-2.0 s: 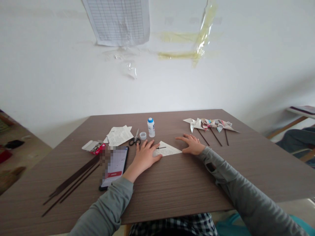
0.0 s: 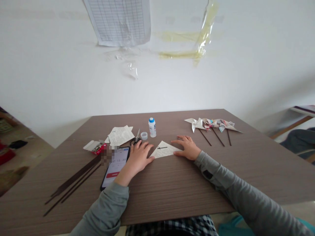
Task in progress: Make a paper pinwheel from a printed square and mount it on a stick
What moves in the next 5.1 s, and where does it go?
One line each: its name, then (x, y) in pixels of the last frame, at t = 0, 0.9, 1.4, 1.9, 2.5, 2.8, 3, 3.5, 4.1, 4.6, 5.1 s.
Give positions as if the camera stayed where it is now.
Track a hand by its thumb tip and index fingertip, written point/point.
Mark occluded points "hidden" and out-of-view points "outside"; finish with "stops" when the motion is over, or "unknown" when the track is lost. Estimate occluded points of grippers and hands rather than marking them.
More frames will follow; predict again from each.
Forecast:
left hand: (152, 157)/(154, 147) (145, 158)/(150, 150) (150, 153)/(154, 146) (162, 156)/(161, 149) (157, 157)/(159, 146) (151, 158)/(154, 149) (149, 158)/(153, 151) (145, 158)/(152, 152) (149, 155)/(153, 152) stops
right hand: (173, 154)/(170, 142) (181, 153)/(173, 149) (175, 153)/(171, 150) (168, 155)/(170, 149) (176, 154)/(174, 145) (180, 153)/(176, 146) (181, 153)/(177, 147) (182, 153)/(176, 146) (181, 153)/(173, 145) (173, 151)/(169, 146) (174, 148)/(172, 149)

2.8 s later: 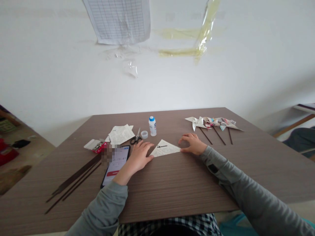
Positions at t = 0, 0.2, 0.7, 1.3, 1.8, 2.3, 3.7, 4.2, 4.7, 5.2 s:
left hand: (152, 155)/(155, 147) (149, 156)/(154, 149) (146, 156)/(152, 150) (150, 153)/(154, 150) (150, 152)/(155, 150) (151, 151)/(153, 151) (155, 154)/(155, 147) (153, 153)/(160, 148) (156, 155)/(160, 150) (155, 156)/(161, 151)
right hand: (181, 151)/(177, 144) (181, 151)/(178, 145) (183, 150)/(177, 143) (182, 151)/(173, 143) (174, 149)/(169, 144) (175, 146)/(173, 147) (179, 150)/(168, 149) (173, 157)/(167, 149) (173, 153)/(169, 150) (172, 156)/(169, 152)

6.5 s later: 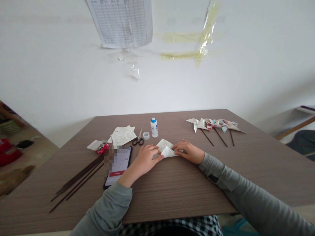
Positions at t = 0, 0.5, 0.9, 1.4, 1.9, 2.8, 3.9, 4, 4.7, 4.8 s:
right hand: (173, 153)/(174, 157) (175, 148)/(171, 148) stops

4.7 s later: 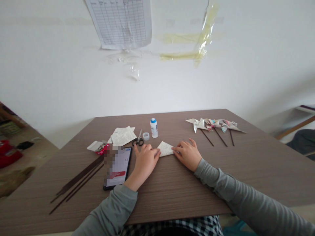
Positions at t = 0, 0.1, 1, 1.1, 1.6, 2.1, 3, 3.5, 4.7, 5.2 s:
left hand: (156, 152)/(160, 151) (156, 152)/(159, 151) (156, 152)/(159, 151) (156, 152)/(159, 151) (155, 152)/(158, 151) (154, 152)/(157, 151) (154, 152)/(163, 147) (161, 151)/(166, 148) (166, 153)/(166, 146) (164, 154)/(166, 147)

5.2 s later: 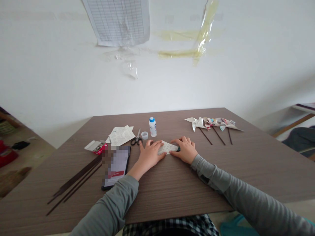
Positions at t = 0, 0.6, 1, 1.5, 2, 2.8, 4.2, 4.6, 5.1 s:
left hand: (163, 153)/(165, 146) (162, 152)/(164, 145) (163, 153)/(164, 145) (162, 153)/(164, 145) (164, 152)/(166, 145) (163, 153)/(164, 145) (161, 154)/(164, 143) (157, 154)/(161, 144) (151, 155)/(156, 147)
right hand: (170, 152)/(169, 143) (179, 150)/(175, 142) (182, 151)/(174, 143) (182, 147)/(173, 144) (169, 152)/(171, 144) (179, 150)/(173, 143) (169, 151)/(165, 144) stops

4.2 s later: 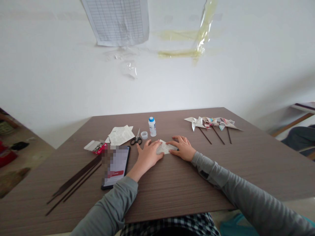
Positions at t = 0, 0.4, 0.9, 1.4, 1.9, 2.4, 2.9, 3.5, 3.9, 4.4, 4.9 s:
left hand: (161, 153)/(163, 143) (157, 154)/(161, 144) (150, 155)/(155, 147) (144, 155)/(150, 148) (150, 153)/(156, 146) (160, 153)/(161, 148) (158, 154)/(160, 147) (153, 156)/(156, 148) (148, 157)/(153, 152) (144, 158)/(153, 152) (151, 156)/(152, 155)
right hand: (169, 151)/(165, 144) (169, 151)/(165, 144) (170, 150)/(165, 144) (170, 150)/(165, 144) (170, 150)/(165, 145) (166, 153)/(164, 146) (167, 153)/(164, 146) (174, 152)/(168, 146) (178, 151)/(170, 146) (180, 150)/(171, 147) (170, 152)/(169, 146)

